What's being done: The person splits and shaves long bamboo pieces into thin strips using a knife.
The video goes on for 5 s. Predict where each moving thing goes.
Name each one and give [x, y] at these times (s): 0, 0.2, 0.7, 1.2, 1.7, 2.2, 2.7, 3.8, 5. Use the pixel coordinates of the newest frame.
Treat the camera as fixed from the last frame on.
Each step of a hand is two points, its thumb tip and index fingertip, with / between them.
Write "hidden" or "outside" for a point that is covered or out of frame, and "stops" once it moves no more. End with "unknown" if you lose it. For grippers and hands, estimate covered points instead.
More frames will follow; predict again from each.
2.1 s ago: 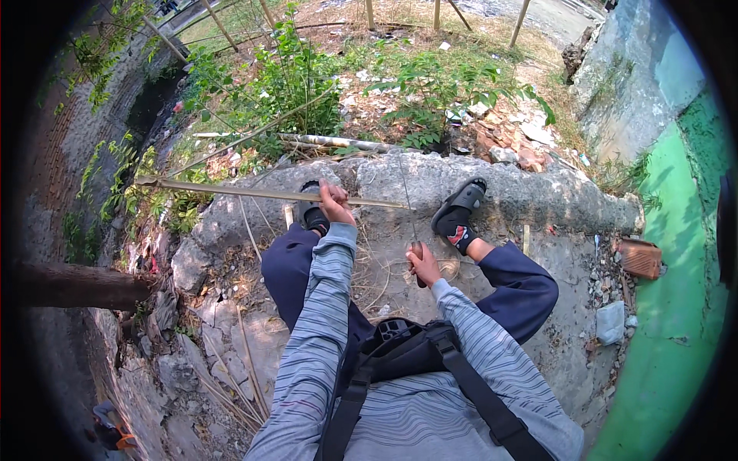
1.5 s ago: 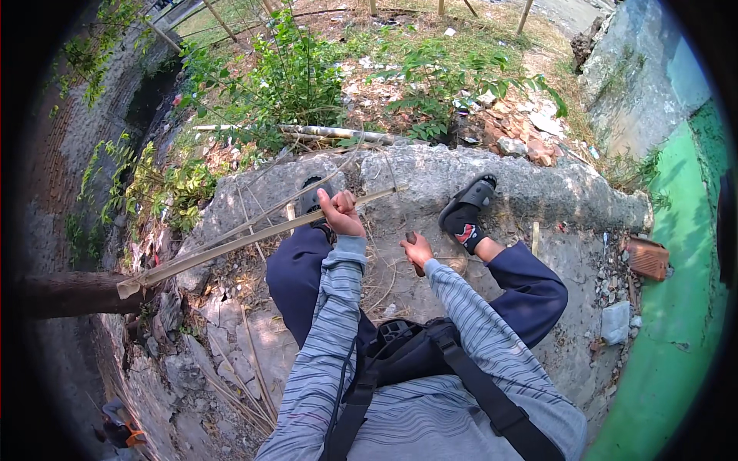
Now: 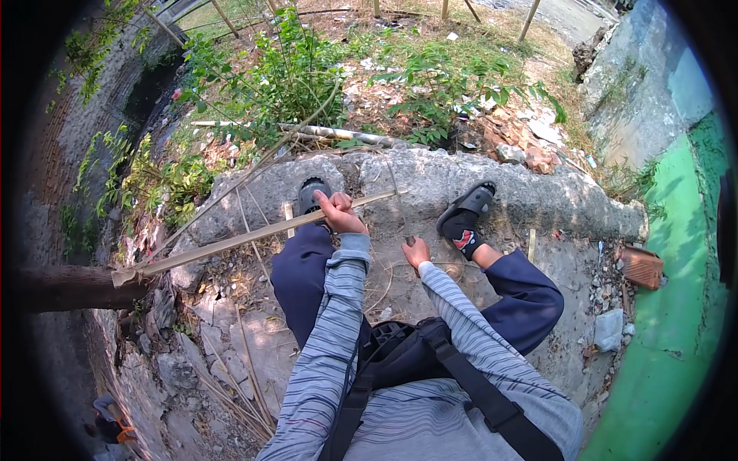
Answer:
long split bamboo strip: [259, 234] [258, 234] [253, 238] [259, 236] [267, 248] [255, 242] [260, 245] [264, 245] [271, 241]
long knife with dark handle: [404, 219] [388, 206] [386, 210] [395, 213] [400, 203] [389, 207] [382, 202] [396, 205] [405, 210]
left hand: [313, 192]/[335, 211] [311, 193]/[332, 210] [310, 196]/[332, 210] [317, 192]/[337, 213] [355, 188]/[356, 215] [345, 193]/[345, 219] [347, 192]/[347, 217] [330, 192]/[336, 214] [339, 190]/[340, 215]

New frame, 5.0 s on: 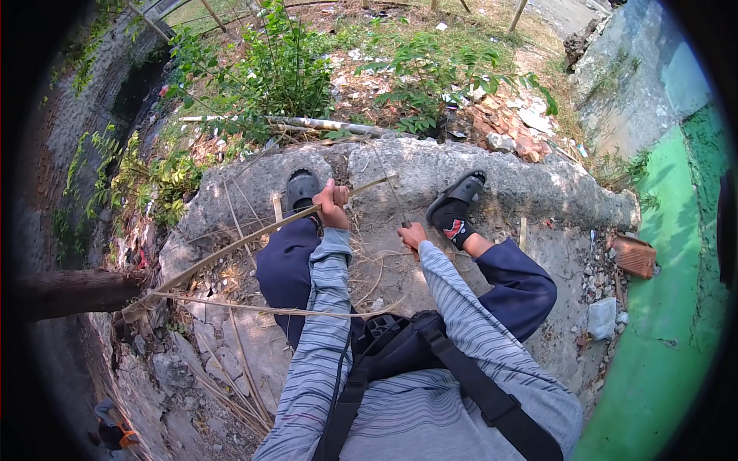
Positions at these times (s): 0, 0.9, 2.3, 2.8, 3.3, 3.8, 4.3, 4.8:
long split bamboo strip: [259, 233] [249, 216] [249, 225] [243, 161] [323, 106] [276, 144] [296, 156] [288, 158]
long knife with dark handle: [395, 198] [403, 214] [388, 202] [409, 216] [395, 246] [393, 248] [396, 239] [406, 262]
left hand: [327, 179]/[329, 205] [338, 184]/[337, 206] [320, 175]/[325, 198] [333, 167]/[339, 189] [355, 171]/[358, 196] [328, 183]/[334, 201] [337, 184]/[344, 201] [333, 186]/[340, 205]
right hand: [398, 229]/[402, 234] [402, 233]/[405, 238] [399, 236]/[405, 237] [406, 237]/[411, 241] [396, 272]/[402, 274] [390, 266]/[392, 273] [394, 265]/[400, 272] [402, 280]/[405, 283]

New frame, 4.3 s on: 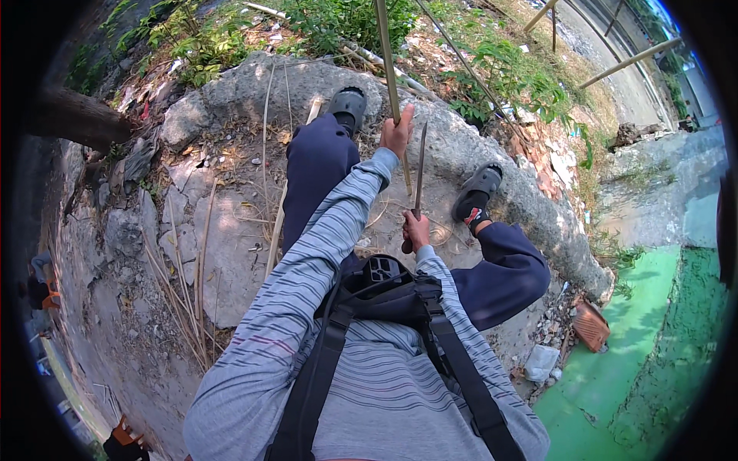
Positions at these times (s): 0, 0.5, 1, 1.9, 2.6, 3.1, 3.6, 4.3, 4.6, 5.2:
long split bamboo strip: [389, 63] [382, 61] [409, 69] [443, 74] [436, 76] [438, 80] [439, 82] [401, 77] [394, 91] [391, 83]
long knife with dark handle: [419, 188] [412, 216] [410, 197] [404, 211] [407, 209] [407, 210] [409, 213] [412, 224] [405, 223] [444, 204]
left hand: [410, 106]/[407, 124] [407, 106]/[402, 125] [422, 123]/[416, 138] [442, 134]/[421, 148] [440, 134]/[421, 149] [442, 135]/[420, 150] [446, 136]/[427, 152] [438, 135]/[421, 149] [433, 136]/[413, 150] [441, 137]/[419, 151]
right hand: [405, 211]/[408, 220] [400, 231]/[402, 234] [400, 212]/[406, 220] [402, 224]/[406, 230] [402, 225]/[404, 230] [401, 230]/[405, 233] [400, 234]/[403, 234] [397, 233]/[403, 234] [393, 236]/[395, 237] [414, 205]/[417, 196]

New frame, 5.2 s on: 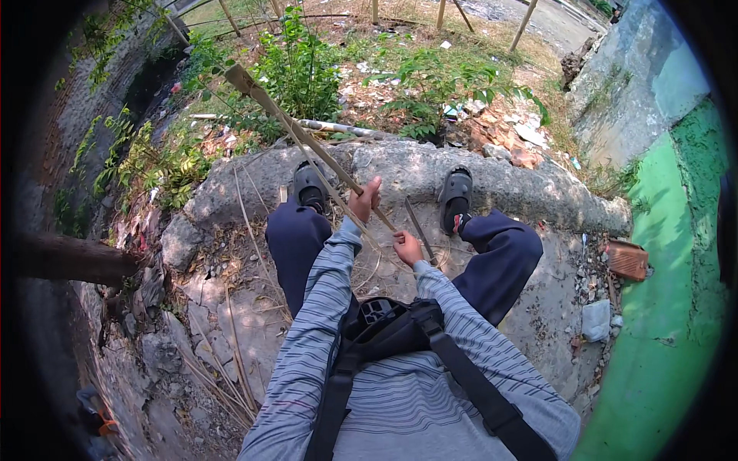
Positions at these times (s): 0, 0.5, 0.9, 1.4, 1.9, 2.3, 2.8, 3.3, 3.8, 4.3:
long split bamboo strip: [321, 152] [320, 161] [355, 163] [381, 177] [404, 190] [396, 194] [407, 192] [403, 193] [398, 194] [405, 192]
left hand: [377, 178]/[365, 199] [376, 191]/[370, 212] [384, 195]/[376, 214] [396, 196]/[388, 216] [407, 203]/[392, 221] [403, 205]/[388, 222] [410, 201]/[396, 218] [407, 201]/[393, 219] [401, 202]/[387, 220] [408, 200]/[395, 217]
right hand: [395, 244]/[395, 235] [376, 228]/[377, 223] [387, 229]/[384, 219] [397, 243]/[396, 232] [394, 247]/[396, 235] [385, 244]/[389, 232] [395, 244]/[402, 235] [393, 247]/[398, 232] [394, 251]/[395, 234] [397, 248]/[398, 229]

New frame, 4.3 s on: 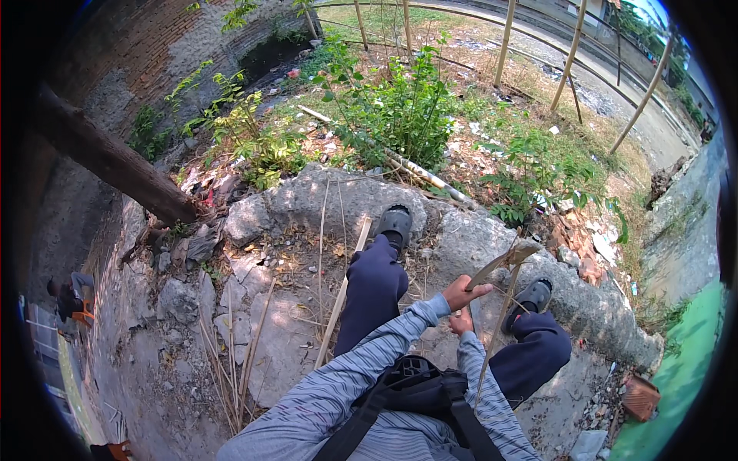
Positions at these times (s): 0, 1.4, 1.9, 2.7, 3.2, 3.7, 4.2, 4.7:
long split bamboo strip: [484, 273] [447, 247] [395, 230] [360, 222] [358, 230] [369, 221] [354, 223] [345, 222]
long knife with dark handle: hidden [479, 310] [475, 318] [474, 326] [469, 325] [475, 307] [455, 274] [453, 264]
left hand: [490, 289]/[470, 298] [483, 276]/[462, 292] [469, 264]/[450, 280] [438, 203]/[431, 227] [438, 210]/[430, 233] [434, 218]/[429, 241] [439, 226]/[428, 248] [429, 219]/[423, 244]
right hand: [452, 317]/[461, 300] [458, 324]/[476, 314] [472, 345]/[486, 345] [477, 358]/[485, 356] [460, 350]/[462, 353] [464, 320]/[466, 326] [445, 298]/[450, 304] [445, 293]/[451, 300]

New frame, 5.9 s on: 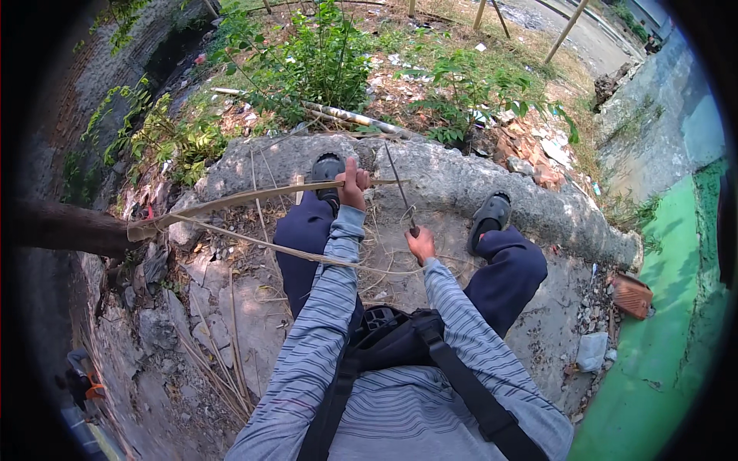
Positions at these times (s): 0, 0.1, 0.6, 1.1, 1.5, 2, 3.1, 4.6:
long split bamboo strip: [271, 192] [267, 187] [271, 197] [271, 196] [264, 196] [272, 197] [264, 210] [272, 206]
long knife with dark handle: [402, 196] [410, 199] [405, 196] [413, 206] [403, 203] [411, 210] stops

